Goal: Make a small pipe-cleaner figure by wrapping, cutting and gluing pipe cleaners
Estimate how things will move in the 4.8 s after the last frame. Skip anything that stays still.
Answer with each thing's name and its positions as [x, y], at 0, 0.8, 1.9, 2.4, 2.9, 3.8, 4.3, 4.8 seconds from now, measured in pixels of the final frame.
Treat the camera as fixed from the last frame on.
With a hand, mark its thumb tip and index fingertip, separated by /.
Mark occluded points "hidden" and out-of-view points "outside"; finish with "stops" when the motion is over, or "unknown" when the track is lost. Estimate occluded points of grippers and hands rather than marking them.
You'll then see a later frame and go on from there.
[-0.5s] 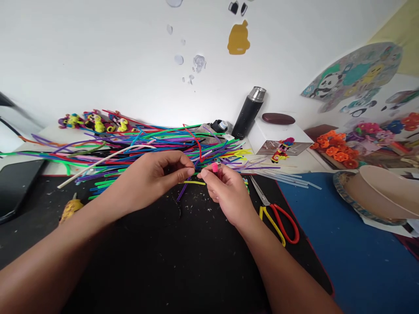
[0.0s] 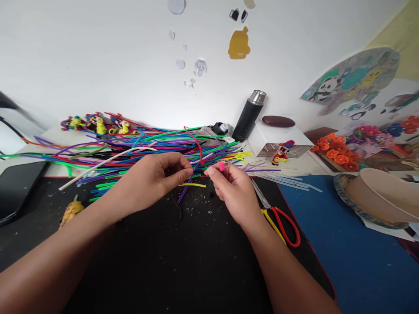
pink lighter: [222, 167] [231, 190] [220, 193] [220, 193] [219, 193] [216, 197] [212, 210] [220, 201]
left hand: [195, 171]/[187, 178] [188, 166]/[181, 175] [188, 172]/[184, 180] [190, 177]/[188, 183] [191, 179]/[188, 188] [177, 163]/[174, 170] unknown
right hand: [207, 167]/[212, 178] [224, 191]/[231, 197] [216, 195]/[221, 197] [217, 195]/[221, 196] [216, 195]/[219, 195] [215, 198]/[214, 197] [213, 212]/[211, 200] [217, 203]/[215, 199]

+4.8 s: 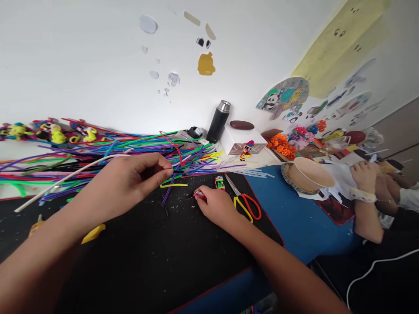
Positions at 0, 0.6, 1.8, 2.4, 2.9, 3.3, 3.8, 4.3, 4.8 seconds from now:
pink lighter: [200, 196] [198, 192] [202, 192] [200, 190] [193, 196] [195, 194] [195, 197] [193, 198] [199, 185]
left hand: [170, 172]/[166, 177] [170, 173]/[168, 177] [177, 178]/[174, 183] [175, 176]/[172, 181] [176, 177]/[173, 181] [178, 178]/[173, 184] [178, 180]/[175, 185] [179, 179]/[175, 185] [175, 188]/[171, 195]
right hand: [198, 198]/[197, 196] [195, 195]/[198, 194] [198, 194]/[199, 193] [196, 191]/[199, 192] [190, 198]/[192, 197] [192, 195]/[192, 196] [191, 198]/[192, 198] [191, 200]/[191, 198] [186, 190]/[191, 192]

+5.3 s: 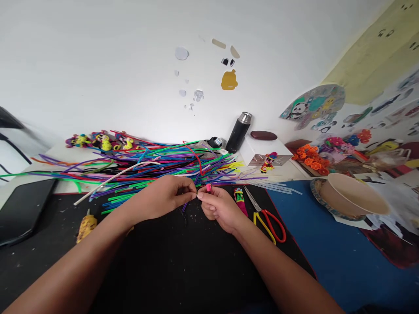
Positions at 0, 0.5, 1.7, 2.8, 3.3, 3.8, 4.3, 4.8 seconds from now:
pink lighter: [209, 189] [208, 184] [219, 187] [217, 189] [216, 190] [214, 191] [210, 193] [215, 189]
tiny black pipe-cleaner piece: [197, 194] [198, 190] [199, 183] [202, 194] [199, 193] [198, 195] [197, 199] [193, 184]
left hand: [197, 195]/[194, 201] [198, 189]/[195, 194] [202, 182]/[196, 188] [202, 193]/[197, 199] [201, 191]/[197, 196] [199, 194]/[195, 200] [199, 197]/[190, 203] [196, 186]/[188, 191]
right hand: [196, 195]/[200, 197] [196, 190]/[200, 193] [205, 188]/[206, 196] [202, 192]/[206, 198] [201, 194]/[205, 199] [199, 197]/[205, 200] [197, 200]/[201, 203] [201, 192]/[206, 197]

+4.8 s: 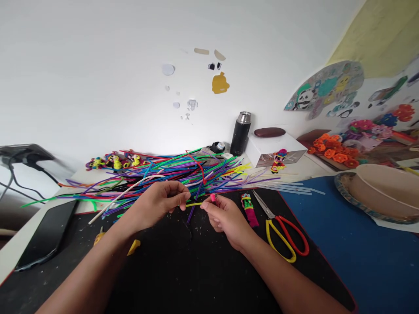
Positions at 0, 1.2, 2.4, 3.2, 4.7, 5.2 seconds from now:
pink lighter: [213, 200] [212, 201] [186, 248] stops
red and yellow scissors: [277, 222] [277, 222] [277, 222] [274, 223] [183, 209] [193, 216]
tiny black pipe-cleaner piece: [191, 195] [191, 195] [185, 190] [181, 185] [159, 166] [178, 178]
left hand: [193, 198]/[187, 203] [193, 196]/[187, 203] [192, 191]/[182, 201] [188, 186]/[180, 195] [158, 164]/[158, 174] [175, 175]/[174, 181]
right hand: [200, 203]/[207, 208] [199, 203]/[205, 208] [234, 228]/[233, 224] [288, 238]/[279, 224] [191, 210]/[173, 209] [182, 212]/[181, 218]

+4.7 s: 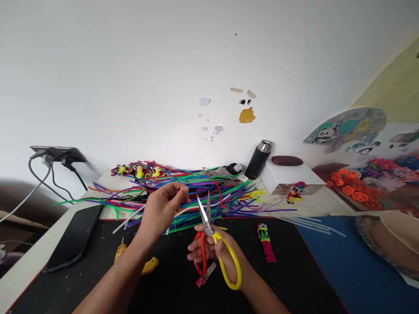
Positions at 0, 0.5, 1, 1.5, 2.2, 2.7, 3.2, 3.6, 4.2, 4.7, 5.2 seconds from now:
red and yellow scissors: [211, 237] [221, 245] [226, 245] [226, 242] stops
tiny black pipe-cleaner piece: [189, 189] [205, 203] [209, 206] [211, 207] stops
left hand: [191, 188]/[187, 196] [204, 200]/[200, 204] [208, 204]/[203, 209] [212, 208]/[206, 212] stops
right hand: [222, 241]/[196, 232] [209, 240]/[203, 242] [211, 238]/[206, 245] [211, 237]/[207, 245] [213, 235]/[209, 244] [211, 236]/[209, 243] [212, 237]/[210, 245] [211, 237]/[211, 245] [215, 240]/[207, 240] [219, 246]/[205, 238] [222, 250]/[205, 238]

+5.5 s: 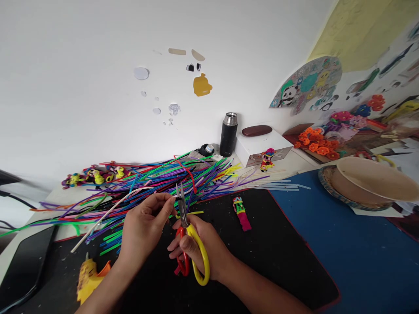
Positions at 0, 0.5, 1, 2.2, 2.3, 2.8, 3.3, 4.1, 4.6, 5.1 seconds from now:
red and yellow scissors: [187, 230] [188, 230] [189, 230] [190, 228] [191, 228] [191, 227] [191, 228] [198, 225] [196, 237] [230, 256]
tiny black pipe-cleaner piece: [177, 198] [177, 198] [177, 198] [178, 199] [178, 199] [178, 199] [179, 199] [179, 200] [171, 200] [173, 208]
left hand: [176, 199]/[173, 203] [176, 199]/[173, 203] [176, 199]/[173, 203] [177, 200]/[175, 203] [178, 200]/[175, 203] [178, 201]/[176, 203] [178, 200]/[175, 204] [179, 201]/[175, 205] [171, 201]/[169, 206] [176, 211]/[172, 214]
right hand: [183, 240]/[175, 229] [183, 231]/[175, 227] [180, 230]/[178, 230] [180, 225]/[181, 233] [180, 225]/[181, 233] [180, 223]/[182, 233] [179, 223]/[182, 234] [185, 215]/[188, 229] [182, 234]/[189, 243] [226, 272]/[231, 255]

